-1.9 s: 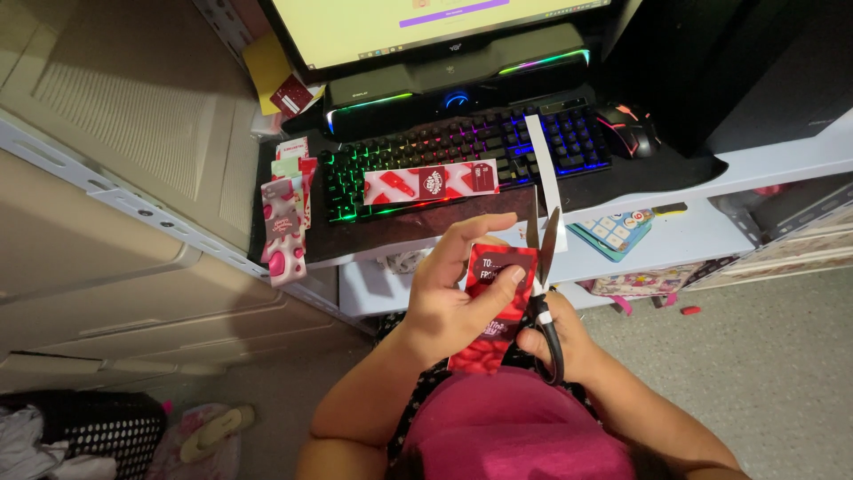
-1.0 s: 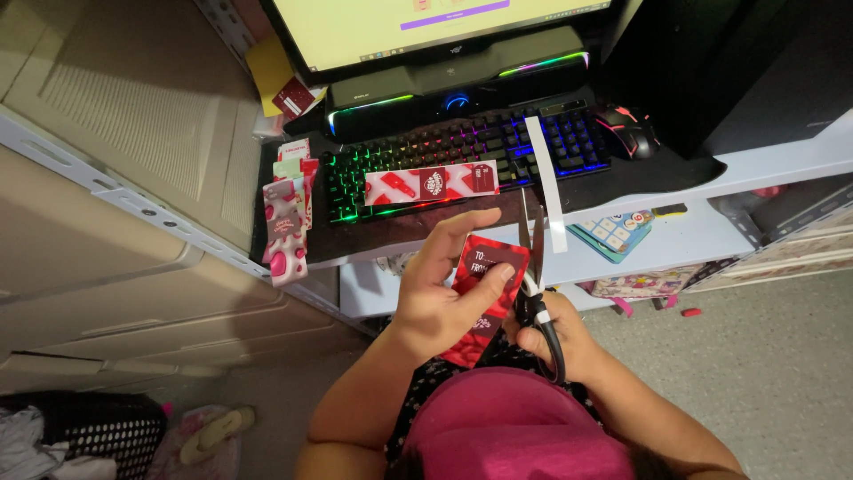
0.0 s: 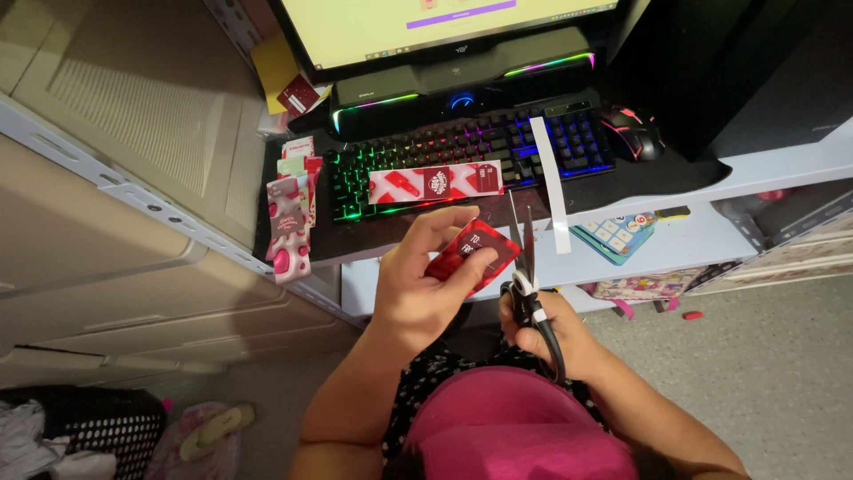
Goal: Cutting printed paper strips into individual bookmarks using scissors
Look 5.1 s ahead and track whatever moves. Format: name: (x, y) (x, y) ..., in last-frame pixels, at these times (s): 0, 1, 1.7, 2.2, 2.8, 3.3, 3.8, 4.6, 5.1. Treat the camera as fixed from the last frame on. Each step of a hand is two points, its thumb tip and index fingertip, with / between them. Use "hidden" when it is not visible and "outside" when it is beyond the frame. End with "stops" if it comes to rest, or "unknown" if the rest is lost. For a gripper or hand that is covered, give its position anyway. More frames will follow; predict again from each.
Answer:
red heart-patterned Valentine's bookmark: (465, 264) (470, 269) (471, 269) (460, 259) (462, 283) (460, 249) (395, 263) (412, 263) (412, 261)
black-handled scissors: (526, 288) (527, 290) (527, 290) (522, 289) (592, 231) (643, 230) (527, 288) stops
left hand: (490, 254)/(472, 214) (491, 254)/(477, 213) (494, 257)/(477, 212) (487, 249)/(469, 212) (503, 287)/(496, 213) (530, 342)/(520, 324) (483, 275)/(473, 262) (487, 279)/(484, 272) (490, 275)/(485, 267)
right hand: (510, 334)/(506, 331) (513, 338)/(499, 324) (513, 335)/(501, 330) (509, 331)/(511, 334) (512, 276)/(520, 259) (527, 256)/(548, 246) (500, 341)/(483, 306) (509, 338)/(486, 309) (508, 332)/(488, 313)

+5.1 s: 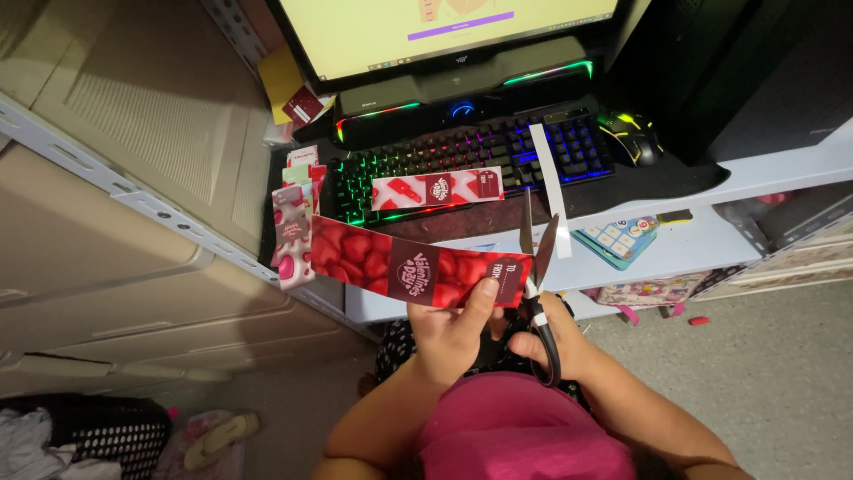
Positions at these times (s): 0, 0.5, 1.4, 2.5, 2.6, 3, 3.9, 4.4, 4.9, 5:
red heart-patterned Valentine's bookmark: (413, 268) (415, 264) (413, 214) (411, 194) (411, 194) (408, 173) (429, 159) (434, 148) (444, 141) (447, 143)
left hand: (489, 281)/(485, 273) (488, 278)/(485, 272) (479, 273)/(456, 245) (492, 258)/(456, 231) (491, 257)/(456, 233) (491, 248)/(461, 228) (493, 248)/(459, 215) (491, 246)/(462, 212) stops
right hand: (508, 338)/(489, 319) (509, 338)/(497, 326) (506, 338)/(497, 330) (512, 336)/(497, 323) (511, 336)/(496, 325) (508, 335)/(498, 331) (507, 335)/(499, 336) (507, 336)/(502, 342) (508, 338)/(511, 352) (508, 338)/(512, 352)

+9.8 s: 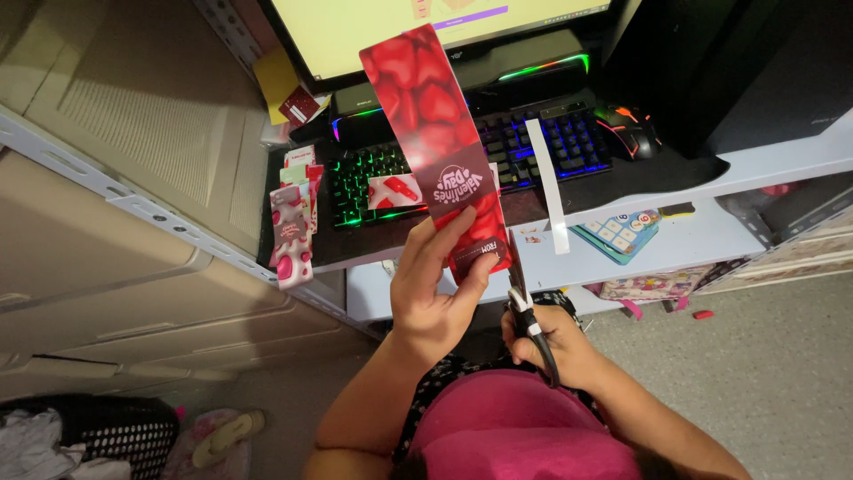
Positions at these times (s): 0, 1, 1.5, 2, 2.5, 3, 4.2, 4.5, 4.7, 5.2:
red heart-patterned Valentine's bookmark: (441, 153) (437, 152) (446, 156) (443, 155) (462, 166) (458, 165) (461, 181) (461, 182) (468, 185) (467, 187)
left hand: (490, 253)/(465, 212) (485, 254)/(458, 212) (492, 258)/(465, 215) (489, 256)/(463, 214) (502, 266)/(480, 225) (499, 267)/(472, 218) (493, 262)/(471, 224) (493, 264)/(469, 224) (496, 268)/(475, 229) (498, 268)/(476, 229)

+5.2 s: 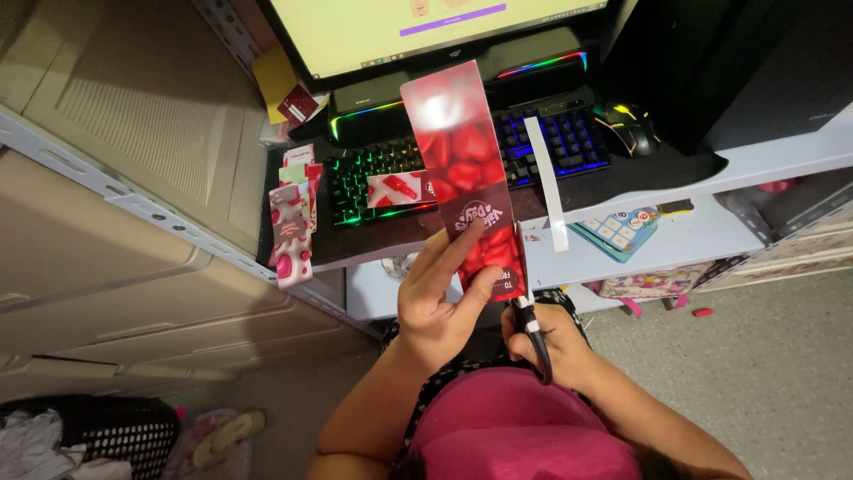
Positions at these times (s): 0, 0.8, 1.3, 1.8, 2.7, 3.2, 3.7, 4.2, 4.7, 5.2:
red heart-patterned Valentine's bookmark: (467, 184) (473, 190) (471, 192) (483, 200) (485, 209) (481, 209) (482, 212) stops

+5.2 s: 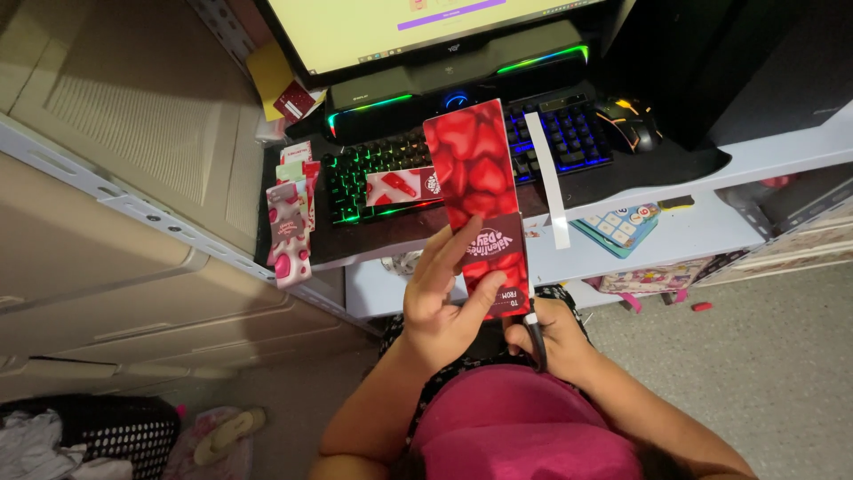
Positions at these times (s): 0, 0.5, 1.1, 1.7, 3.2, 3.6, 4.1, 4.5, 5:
red heart-patterned Valentine's bookmark: (481, 213) (487, 224) (484, 225) (492, 242) (501, 259) (498, 260) (499, 269) (494, 265) (503, 276)
left hand: (500, 271)/(475, 227) (496, 267)/(480, 233) (497, 269)/(481, 234) (497, 281)/(484, 246) (502, 281)/(489, 240) (499, 281)/(486, 241) (498, 282)/(488, 249) (493, 281)/(482, 249) (499, 288)/(494, 255)
right hand: (504, 331)/(510, 343) (507, 332)/(509, 341) (506, 335)/(507, 343) (493, 336)/(493, 325) (497, 337)/(501, 327) (496, 334)/(499, 329) (493, 335)/(496, 326) (491, 339)/(495, 327) (497, 332)/(501, 322)

